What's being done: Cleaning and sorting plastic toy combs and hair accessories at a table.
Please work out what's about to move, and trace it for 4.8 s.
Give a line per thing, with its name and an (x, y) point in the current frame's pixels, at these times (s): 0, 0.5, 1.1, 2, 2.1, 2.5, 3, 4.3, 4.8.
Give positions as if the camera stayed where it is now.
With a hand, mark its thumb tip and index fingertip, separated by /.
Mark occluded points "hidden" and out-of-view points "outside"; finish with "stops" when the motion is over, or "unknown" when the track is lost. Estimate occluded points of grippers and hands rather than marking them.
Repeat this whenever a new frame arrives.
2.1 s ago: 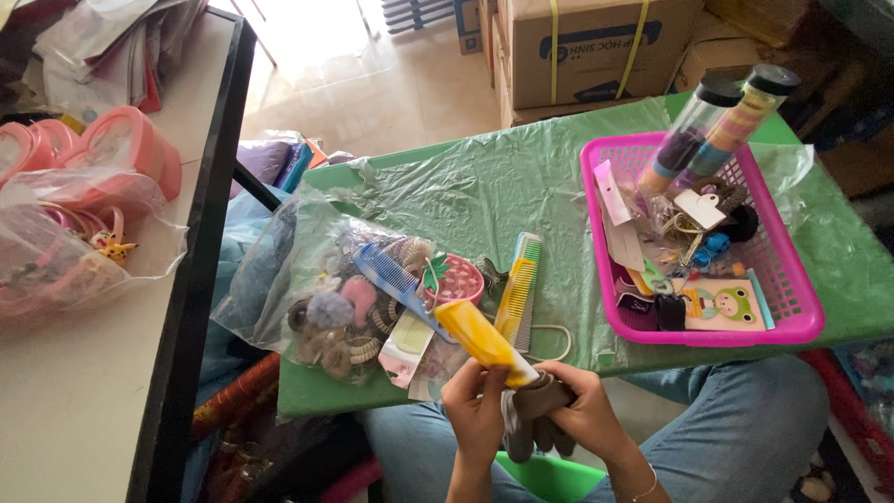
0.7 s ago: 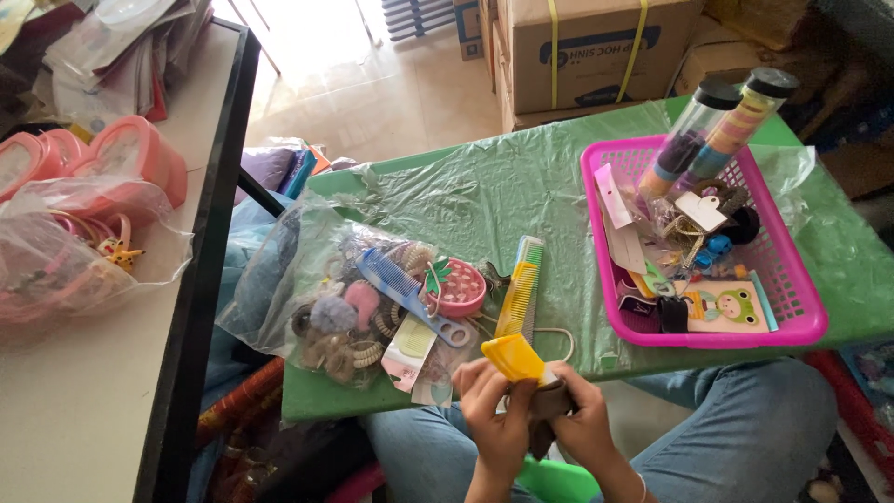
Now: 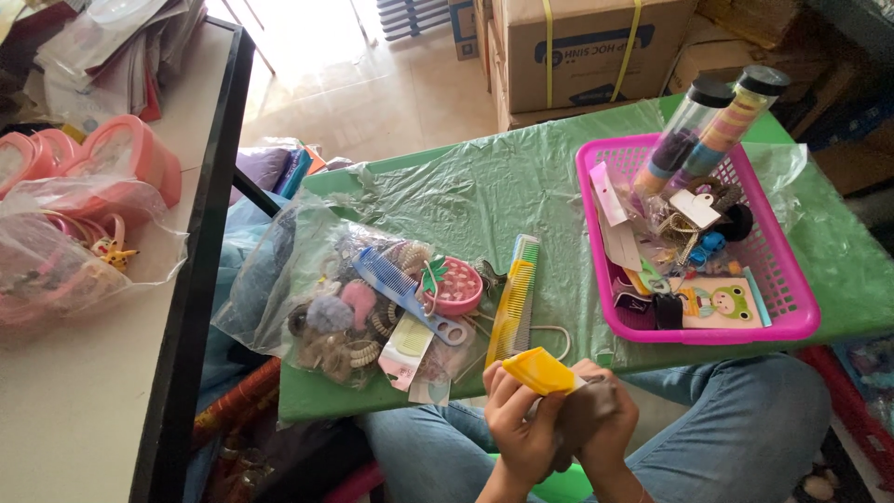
gray-brown cleaning cloth: (583, 415) (569, 399) (569, 421) (567, 421) (578, 409) (569, 435) (555, 419) (561, 406) (591, 421)
yellow and white comb: (542, 373) (504, 351) (614, 344) (464, 373) (457, 368) (603, 369) (584, 382) (538, 346) (608, 375)
left hand: (566, 391)/(554, 380) (508, 370)/(507, 359) (558, 386)/(560, 361) (466, 383)/(478, 385) (443, 381)/(450, 372) (554, 391)/(550, 388) (530, 387)/(523, 379) (502, 374)/(495, 363) (562, 395)/(557, 381)
right hand: (592, 386)/(574, 383) (552, 379)/(540, 354) (582, 377)/(582, 358) (591, 394)/(586, 383) (632, 368)/(610, 352) (585, 383)/(562, 365) (575, 401)/(558, 373) (593, 383)/(586, 359) (623, 373)/(615, 356)

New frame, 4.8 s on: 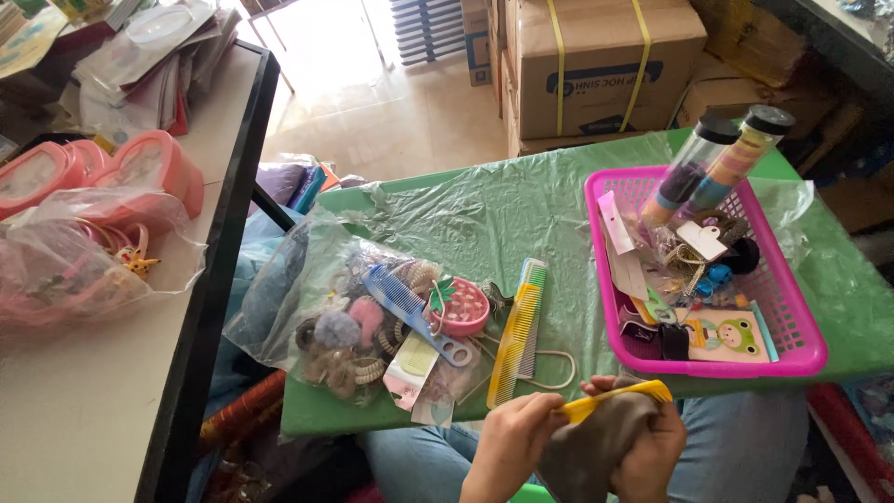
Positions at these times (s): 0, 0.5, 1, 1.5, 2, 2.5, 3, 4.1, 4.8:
gray-brown cleaning cloth: (592, 446) (569, 446) (583, 455) (592, 451) (576, 442) (596, 445) (554, 442) (559, 438) (548, 460)
yellow and white comb: (610, 400) (568, 405) (587, 403) (617, 400) (431, 376) (637, 385) (607, 372) (605, 385) (595, 379)
left hand: (563, 418)/(559, 403) (520, 399)/(514, 397) (543, 407)/(540, 397) (570, 427)/(566, 417) (445, 403)/(457, 398) (571, 429)/(558, 420) (540, 403)/(540, 398) (533, 416)/(533, 405) (529, 416)/(534, 413)
right hand: (625, 398)/(617, 380) (608, 423)/(594, 394) (637, 389)/(600, 360) (596, 412)/(590, 390) (601, 407)/(597, 386) (633, 395)/(617, 381) (551, 431)/(541, 391) (568, 427)/(552, 395) (558, 424)/(538, 393)

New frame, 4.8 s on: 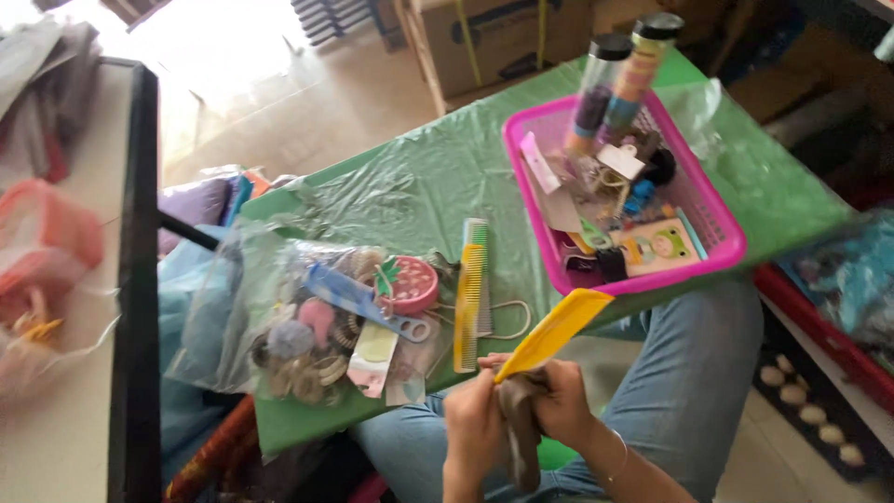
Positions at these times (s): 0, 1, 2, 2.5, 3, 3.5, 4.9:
gray-brown cleaning cloth: (521, 423) (547, 351) (632, 284) (623, 297) (616, 324) (575, 356) (576, 373)
yellow and white comb: (553, 334) (518, 264) stops
green comb with handle: (591, 235) (591, 235) (559, 236) (540, 236) (543, 247) (593, 268) (549, 345)
left hand: (497, 386)/(501, 381) (495, 317)/(492, 305) (584, 239)/(586, 225) (508, 243)/(485, 231) (512, 279)/(508, 264) (555, 354)/(553, 338) (487, 388)/(485, 377)
right hand: (525, 386)/(499, 363) (562, 332)/(556, 323) (645, 249)/(663, 231) (643, 249)/(653, 241) (640, 262)/(654, 251) (578, 308)/(565, 289) (636, 317)/(596, 317)

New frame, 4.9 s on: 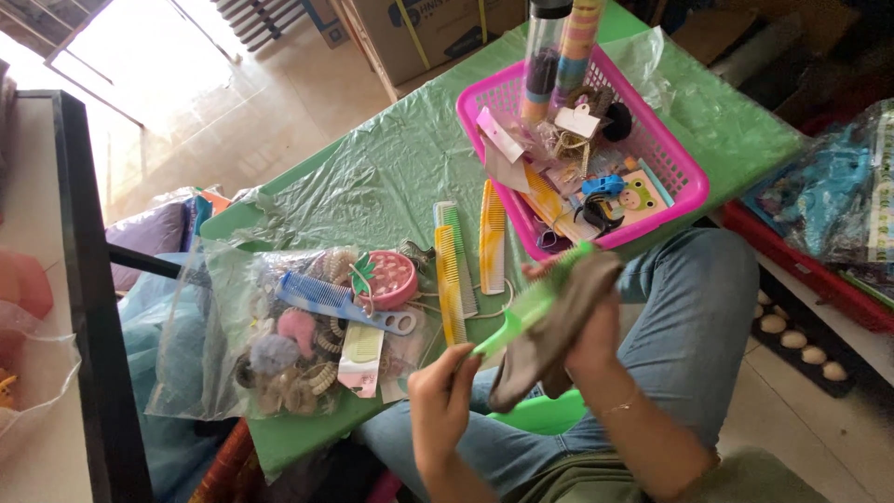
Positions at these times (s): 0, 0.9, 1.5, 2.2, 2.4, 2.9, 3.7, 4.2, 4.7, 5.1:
gray-brown cleaning cloth: (559, 327) (536, 325) (538, 336) (534, 335) (514, 344) (475, 365) (518, 376) (520, 350) (525, 363) (531, 350)
green comb with handle: (531, 305) (514, 292) (542, 251) (542, 272) (476, 307) (409, 329) (374, 363) (516, 301) (464, 324) (530, 312)
left hand: (475, 357)/(471, 347) (474, 360)/(477, 355) (514, 338)/(513, 333) (507, 350)/(502, 321) (506, 362)/(461, 308) (415, 347)/(431, 330) (389, 369)/(404, 349) (500, 342)/(493, 342) (454, 359)/(459, 360) (505, 355)/(501, 341)
right hand: (610, 261)/(571, 268) (553, 277)/(555, 252) (534, 292)/(526, 282) (537, 311)/(532, 295) (512, 333)/(501, 321) (469, 368)/(450, 341) (495, 350)/(482, 345) (519, 342)/(492, 309) (539, 349)/(525, 328) (518, 324)/(504, 305)

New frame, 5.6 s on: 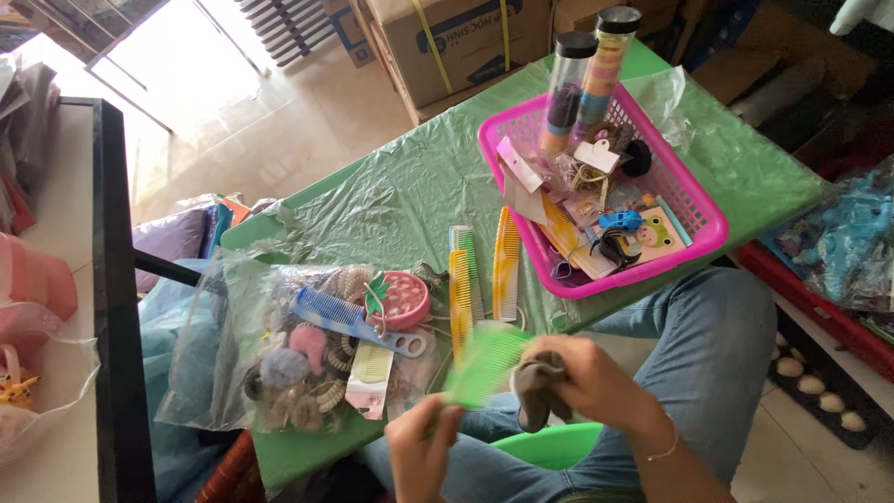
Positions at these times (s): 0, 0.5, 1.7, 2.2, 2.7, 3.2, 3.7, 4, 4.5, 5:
gray-brown cleaning cloth: (539, 387) (535, 354) (525, 378) (540, 367) (554, 353) (547, 350) (562, 364) (529, 391) (501, 395) (497, 412)
green comb with handle: (482, 369) (499, 387) (509, 332) (541, 321) (534, 338) (529, 332) (526, 315) (525, 308) (457, 364) (394, 396)
left hand: (457, 407)/(456, 402) (494, 409)/(481, 403) (497, 369)/(499, 363) (515, 375)/(511, 365) (513, 375)/(508, 367) (503, 386)/(501, 374) (501, 379)/(513, 388) (503, 387)/(505, 366) (468, 387)/(461, 366) (403, 401)/(412, 392)
right hand: (537, 377)/(529, 363) (521, 376)/(524, 330) (520, 344)/(510, 329) (537, 345)/(525, 338) (562, 315)/(539, 319) (558, 322)/(541, 310) (573, 308)/(532, 291) (514, 357)/(498, 348) (498, 411)/(481, 375) (497, 429)/(474, 396)

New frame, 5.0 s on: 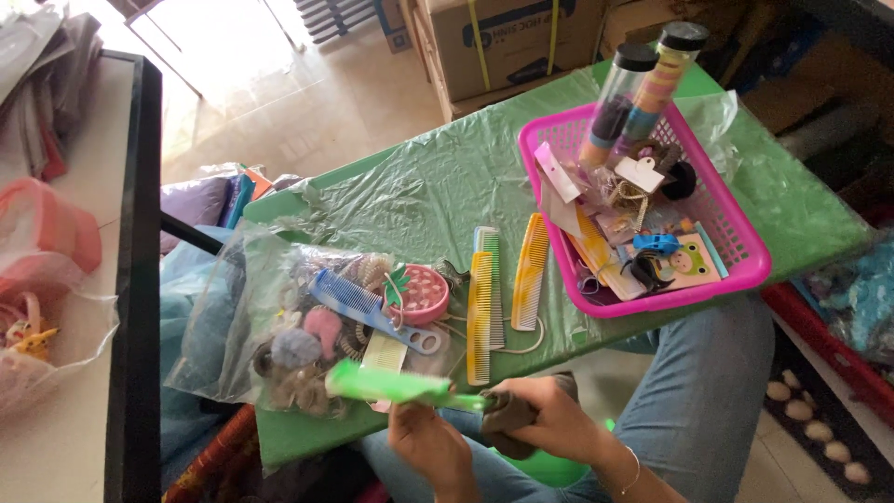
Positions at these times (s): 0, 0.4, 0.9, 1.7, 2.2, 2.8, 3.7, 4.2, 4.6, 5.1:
gray-brown cleaning cloth: (508, 418) (534, 400) (572, 361) (643, 331) (650, 328) (639, 336) (705, 276) (683, 311) (619, 338) (594, 388)
green comb with handle: (405, 387) (375, 369) (496, 283) (502, 275) stops
long yellow and white comb: (601, 257) (601, 257) (601, 257) (601, 257) (591, 241) (592, 222) (725, 174) (698, 211) (603, 254) (601, 346)
blue hair claw clip: (655, 243) (655, 243) (655, 243) (655, 243) (655, 243) (630, 247) (588, 252) (586, 232) (585, 214) (585, 214)
left hand: (413, 393)/(424, 386) (432, 381)/(446, 371) (501, 324)/(474, 308) (580, 253)/(603, 227) (584, 247)/(609, 205) (595, 230)/(615, 201) (574, 272)/(589, 253) (599, 257)/(588, 213) (547, 332)/(559, 344) (544, 407)/(522, 420)
right hand: (506, 435)/(487, 399) (533, 393)/(527, 369) (582, 339)/(580, 331) (700, 320)/(670, 306) (663, 321)/(655, 302) (667, 320)/(660, 306) (766, 223)/(710, 187) (760, 245)/(720, 210) (678, 303)/(634, 289) (629, 330)/(613, 315)

